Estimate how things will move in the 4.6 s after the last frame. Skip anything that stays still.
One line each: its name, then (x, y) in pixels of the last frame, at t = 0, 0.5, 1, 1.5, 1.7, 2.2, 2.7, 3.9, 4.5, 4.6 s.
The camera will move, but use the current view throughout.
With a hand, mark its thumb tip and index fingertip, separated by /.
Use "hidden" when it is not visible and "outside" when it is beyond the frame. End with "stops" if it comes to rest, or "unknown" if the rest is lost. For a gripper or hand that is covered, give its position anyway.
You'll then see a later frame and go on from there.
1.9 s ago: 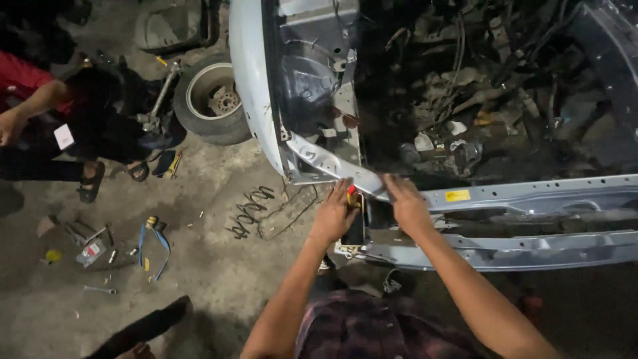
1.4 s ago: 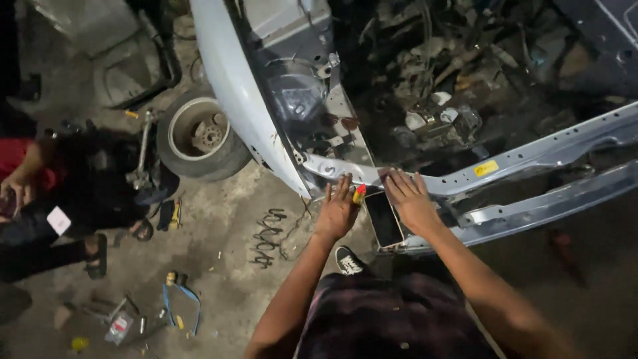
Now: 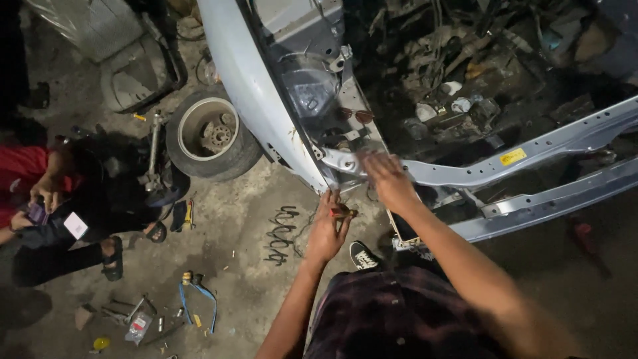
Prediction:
yellow paintbrush with red tip: (341, 212) (336, 213) (334, 212) (334, 211) (336, 212) (353, 215) (368, 194) (408, 203) (527, 186) (525, 182)
piece of brown sandpaper: (369, 160) (342, 163) (335, 160) (337, 167) (353, 152) (368, 156) (401, 160) (511, 161) (574, 134) (580, 137)
left hand: (351, 217)/(348, 215) (347, 221)/(343, 213) (345, 222)/(340, 204) (346, 221)/(335, 192) (345, 220)/(333, 190) (364, 224)/(359, 221) (374, 205)/(366, 187) (420, 211)/(412, 189) (543, 192)/(527, 175) (540, 189)/(523, 170)
right hand: (375, 181)/(365, 160) (355, 185)/(339, 166) (345, 188)/(328, 166) (352, 188)/(335, 172) (363, 178)/(350, 158) (377, 175)/(367, 156) (404, 175)/(402, 162) (501, 187)/(512, 159) (573, 156)/(571, 134) (570, 153)/(570, 137)

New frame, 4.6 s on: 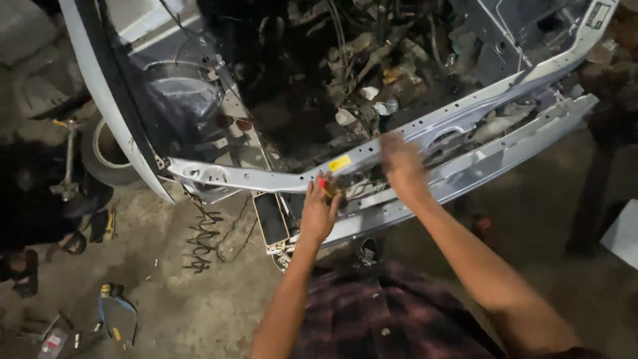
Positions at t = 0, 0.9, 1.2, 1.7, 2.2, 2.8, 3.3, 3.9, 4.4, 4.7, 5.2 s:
yellow paintbrush with red tip: (330, 188) (326, 189) (327, 187) (326, 188) (326, 188) (326, 188) (327, 188) (328, 191) (359, 227) (367, 233) (410, 216)
piece of brown sandpaper: (392, 145) (418, 131) (407, 135) (361, 159) (381, 196) (401, 193) (403, 192) (403, 187) (415, 187) (422, 185) (487, 157)
left hand: (341, 194)/(330, 177) (339, 194)/(334, 179) (342, 193)/(334, 174) (340, 194)/(332, 174) (340, 193)/(331, 172) (340, 194)/(332, 173) (340, 193)/(332, 172) (342, 191)/(335, 179) (368, 232)/(369, 225) (373, 236)/(372, 222) (415, 215)/(412, 204)
right hand: (387, 159)/(383, 145) (413, 152)/(413, 123) (403, 150)/(400, 126) (362, 169)/(349, 158) (387, 209)/(374, 193) (412, 211)/(396, 192) (413, 214)/(400, 193) (407, 211)/(400, 187) (412, 206)/(404, 187) (421, 204)/(412, 184) (476, 181)/(482, 152)

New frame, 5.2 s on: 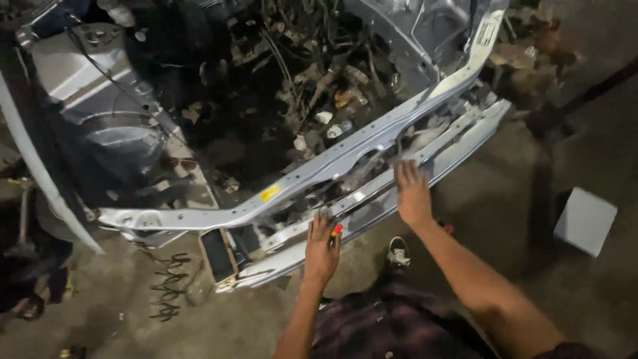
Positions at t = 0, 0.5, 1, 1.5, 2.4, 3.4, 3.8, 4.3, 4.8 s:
yellow paintbrush with red tip: (336, 234) (382, 205) (381, 201) (380, 199) (396, 181) (389, 190) (378, 182) (384, 162) (419, 116)
piece of brown sandpaper: (405, 169) (434, 151) (461, 128) (479, 118) (415, 156) (370, 136) (399, 141) (405, 143) (353, 159)
left hand: (340, 233)/(337, 223) (390, 203)/(387, 195) (391, 200)/(384, 192) (392, 199)/(384, 191) (405, 182)/(398, 175) (398, 188)/(392, 178) (393, 183)/(389, 183) (403, 158)/(395, 164) (352, 169)/(342, 159)
right hand: (400, 192)/(399, 164) (445, 164)/(425, 152) (467, 146)/(453, 129) (480, 138)/(476, 114) (419, 168)/(406, 157) (381, 149)/(362, 139) (398, 141)/(384, 138) (416, 173)/(412, 154) (400, 128)/(404, 122)

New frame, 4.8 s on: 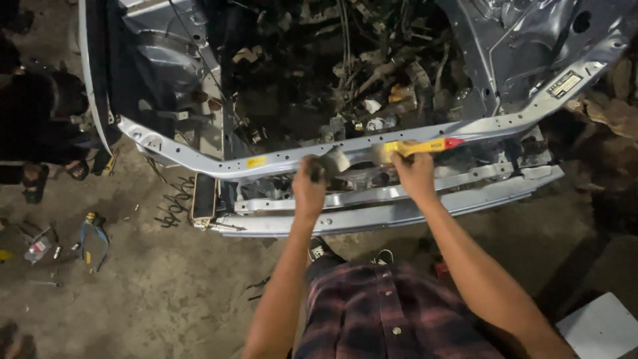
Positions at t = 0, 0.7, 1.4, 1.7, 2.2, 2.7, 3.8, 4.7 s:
yellow paintbrush with red tip: (417, 148) (357, 134) (329, 174) (411, 163) (417, 170) (454, 159) (434, 137) (479, 152)
piece of brown sandpaper: (330, 164) (286, 174) (280, 181) (281, 182) (287, 179) (327, 181) (362, 175) (364, 176)
left hand: (324, 172)/(319, 158) (284, 173)/(282, 166) (278, 177)/(276, 172) (279, 177)/(277, 173) (283, 177)/(281, 173) (324, 176)/(323, 173) (359, 173)/(357, 170) (363, 171)/(363, 171)
right hand: (391, 152)/(400, 146) (340, 144)/(360, 136) (315, 173)/(319, 158) (399, 146)/(409, 144) (405, 152)/(412, 149) (436, 140)/(444, 134) (415, 139)/(413, 130) (444, 143)/(451, 134)

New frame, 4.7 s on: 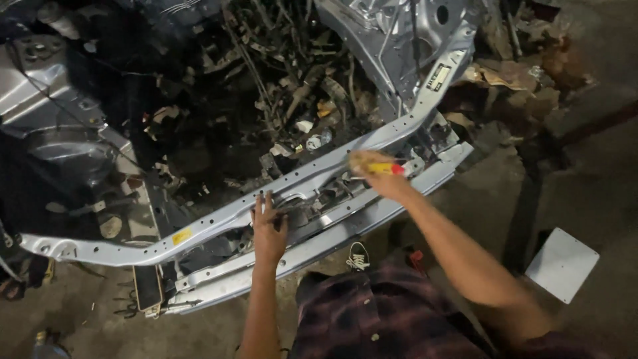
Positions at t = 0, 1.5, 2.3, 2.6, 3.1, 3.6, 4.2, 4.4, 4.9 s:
yellow paintbrush with red tip: (379, 168) (409, 189) (466, 108) (461, 85) (501, 50) (482, 47) (475, 46) (479, 30) (485, 34)
piece of brown sandpaper: (288, 219) (324, 253) (432, 180) (425, 181) (438, 170) (459, 115) (461, 110) stops
left hand: (285, 215)/(286, 214) (318, 254)/(316, 250) (432, 178)/(424, 173) (414, 191)/(406, 173) (431, 174)/(430, 166) (460, 118)/(449, 112) (459, 115)/(448, 106) (462, 112)/(450, 108) (469, 108)/(445, 102)
right hand: (346, 169)/(350, 157) (388, 195)/(391, 183) (444, 121)/(438, 111) (453, 88)/(455, 80) (493, 42)/(493, 40) (466, 55)/(465, 48) (455, 64)/(449, 60) (468, 36)/(467, 32) (474, 43)/(470, 37)

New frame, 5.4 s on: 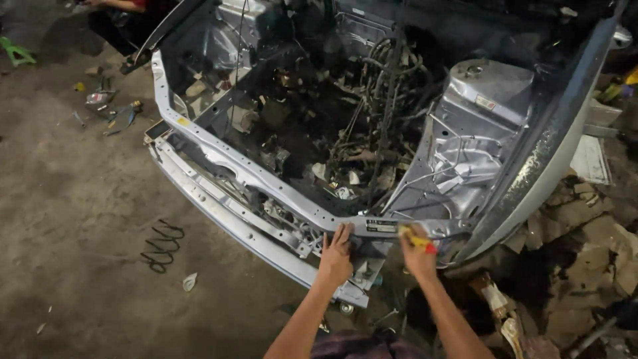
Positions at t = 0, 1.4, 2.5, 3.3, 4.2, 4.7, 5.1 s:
yellow paintbrush with red tip: (418, 239) (388, 231) (361, 237) (353, 229) (347, 225) (316, 208) (322, 209)
piece of brown sandpaper: (354, 251) hidden hidden (300, 236) (284, 229) (276, 242) (277, 242)
left hand: (347, 258)/(350, 241) (315, 244)/(322, 236) (319, 243)/(328, 232) (294, 235)/(302, 225) (278, 228)/(286, 218) (267, 232)/(278, 224) (270, 236)/(278, 226)
right hand: (403, 235)/(406, 231) (379, 227)/(385, 218) (340, 230)/(343, 225) (344, 219)/(347, 211) (341, 219)/(346, 215) (302, 201)/(305, 203) (318, 208)/(328, 201)

